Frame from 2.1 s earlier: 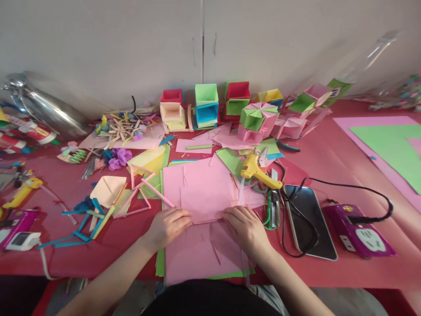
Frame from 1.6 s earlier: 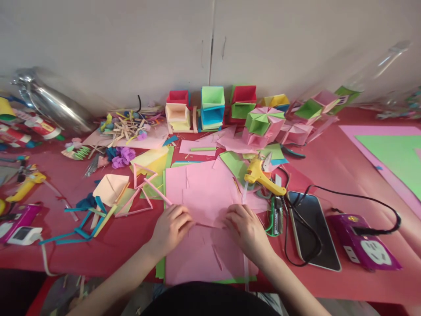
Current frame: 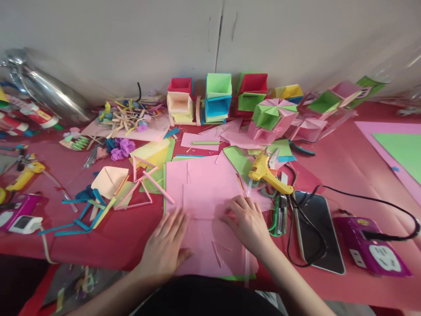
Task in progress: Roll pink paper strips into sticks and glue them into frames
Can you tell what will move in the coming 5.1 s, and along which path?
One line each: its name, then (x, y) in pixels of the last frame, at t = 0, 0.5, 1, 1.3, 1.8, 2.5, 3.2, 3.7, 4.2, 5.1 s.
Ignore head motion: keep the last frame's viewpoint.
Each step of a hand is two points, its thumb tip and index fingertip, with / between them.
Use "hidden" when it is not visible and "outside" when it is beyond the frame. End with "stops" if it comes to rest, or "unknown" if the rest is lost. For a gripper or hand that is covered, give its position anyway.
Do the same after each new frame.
left hand: (193, 248)/(191, 217) (209, 260)/(209, 220) (211, 259)/(207, 219) (207, 240)/(208, 220) (207, 222)/(201, 221) (200, 216)/(201, 220) (196, 212)/(200, 210) (188, 214)/(197, 216) (195, 218)/(199, 222) (197, 213)/(197, 217)
right hand: (224, 211)/(228, 212) (222, 213)/(228, 212) (230, 213)/(229, 214) (223, 221)/(221, 221) (222, 216)/(223, 220) (222, 216)/(229, 217) (226, 211)/(232, 212) (229, 211)/(229, 212) (223, 223)/(215, 219) (222, 210)/(224, 213)

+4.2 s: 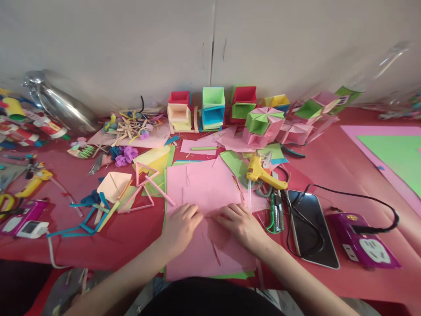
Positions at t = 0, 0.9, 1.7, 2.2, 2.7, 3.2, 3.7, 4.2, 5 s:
left hand: (195, 218)/(198, 222) (196, 214)/(197, 218) (195, 214)/(204, 216) (195, 215)/(203, 217) (194, 216)/(203, 217) (196, 215)/(203, 215) (195, 213)/(199, 215) (194, 209)/(197, 210) (194, 212)/(196, 212)
right hand: (221, 223)/(214, 219) (220, 210)/(222, 214) (321, 223)/(321, 214) (297, 219)/(329, 212) (304, 222)/(329, 209) (216, 214)/(217, 216) (219, 211)/(218, 214) (219, 208)/(218, 209) (221, 209)/(219, 215)

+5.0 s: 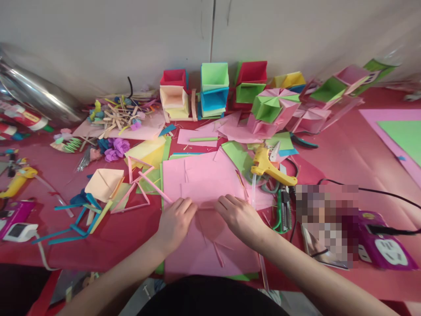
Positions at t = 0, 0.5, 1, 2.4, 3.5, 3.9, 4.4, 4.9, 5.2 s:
pink paper strip: (207, 203) (208, 201) (207, 201) (207, 198) (206, 195) (207, 194) (211, 189) (209, 184) (211, 180)
left hand: (193, 211)/(195, 211) (191, 209)/(195, 207) (189, 206)/(193, 208) (192, 202)/(195, 205) (192, 199)/(193, 202) (195, 199)/(194, 199) (215, 200)/(216, 204) (213, 183)/(210, 187) (212, 175)/(208, 181)
right hand: (223, 208)/(221, 214) (221, 201)/(221, 203) (222, 207)/(220, 209) (222, 206)/(219, 206) (222, 194)/(221, 199) (220, 198)/(220, 201) (225, 201)/(222, 203) (228, 194)/(223, 196) (223, 192)/(224, 192)

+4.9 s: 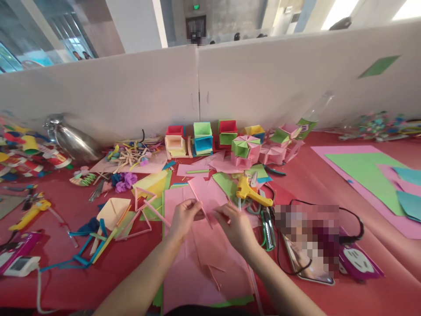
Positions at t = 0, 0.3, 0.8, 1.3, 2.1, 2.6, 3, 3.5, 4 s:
pink paper strip: (201, 205) (202, 201) (200, 213) (204, 234) (203, 239) (202, 237) stops
left hand: (204, 202)/(202, 207) (203, 196)/(201, 202) (206, 209)/(205, 215) (196, 241)/(198, 243) (188, 240)/(192, 244) (188, 240)/(191, 243) (191, 237)/(190, 241) (189, 237)/(190, 241) (186, 235)/(189, 238)
right hand: (217, 212)/(214, 215) (212, 210)/(213, 210) (212, 219)/(214, 224) (217, 236)/(217, 243) (216, 237)/(217, 243) (213, 233)/(216, 235) (219, 239)/(214, 240) (218, 235)/(215, 241) (218, 230)/(216, 236)

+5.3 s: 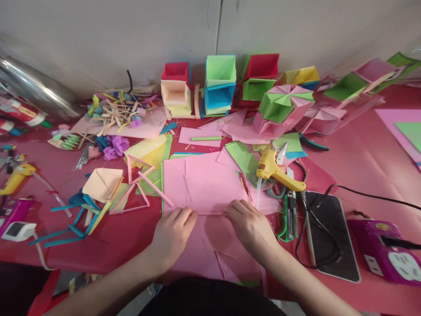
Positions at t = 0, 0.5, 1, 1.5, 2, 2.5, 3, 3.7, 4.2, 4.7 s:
pink paper strip: (210, 212) (209, 209) (210, 209) (209, 210) (208, 212) (208, 193) (212, 185) (215, 194) stops
yellow hot glue gun: (276, 170) (276, 170) (276, 170) (276, 170) (276, 170) (276, 170) (288, 160) (247, 190) (247, 191) (246, 199)
left hand: (186, 219)/(195, 216) (190, 208)/(194, 210) (190, 213)/(194, 213) (203, 225)/(206, 223) (215, 221)/(218, 222) (212, 191)/(213, 194) (218, 183)/(217, 188) (220, 191)/(222, 195) stops
right hand: (227, 212)/(226, 218) (225, 208)/(229, 213) (234, 213)/(229, 218) (222, 210)/(222, 215) (223, 214)/(220, 217) (254, 190)/(245, 184) (292, 175)/(294, 161) (236, 196)/(244, 207) (238, 198)/(248, 210) (237, 206)/(249, 220)

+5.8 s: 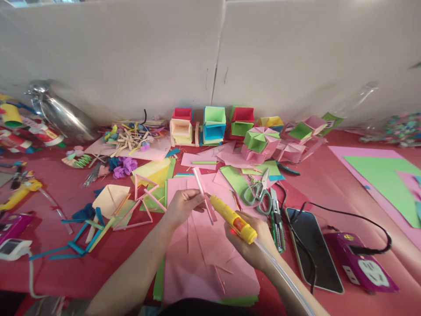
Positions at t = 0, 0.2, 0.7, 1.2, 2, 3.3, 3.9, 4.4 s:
pink paper strip: (205, 196) (202, 194) (199, 191) (196, 188) (196, 188) (193, 187) stops
yellow hot glue gun: (234, 220) (233, 222) (233, 225) (234, 228) (234, 229) (236, 235) (236, 237) (239, 234)
left hand: (207, 194)/(211, 197) (205, 193)/(209, 194) (201, 190)/(205, 190) (199, 187)/(203, 188) (198, 187)/(202, 189) (196, 185)/(199, 188) (197, 185)/(200, 187) (194, 183)/(198, 184)
right hand: (229, 224)/(240, 235) (229, 226)/(240, 236) (230, 231)/(239, 240) (232, 234)/(240, 243) (233, 235)/(241, 243) (235, 241)/(242, 249) (235, 241)/(242, 250) (240, 238)/(243, 243)

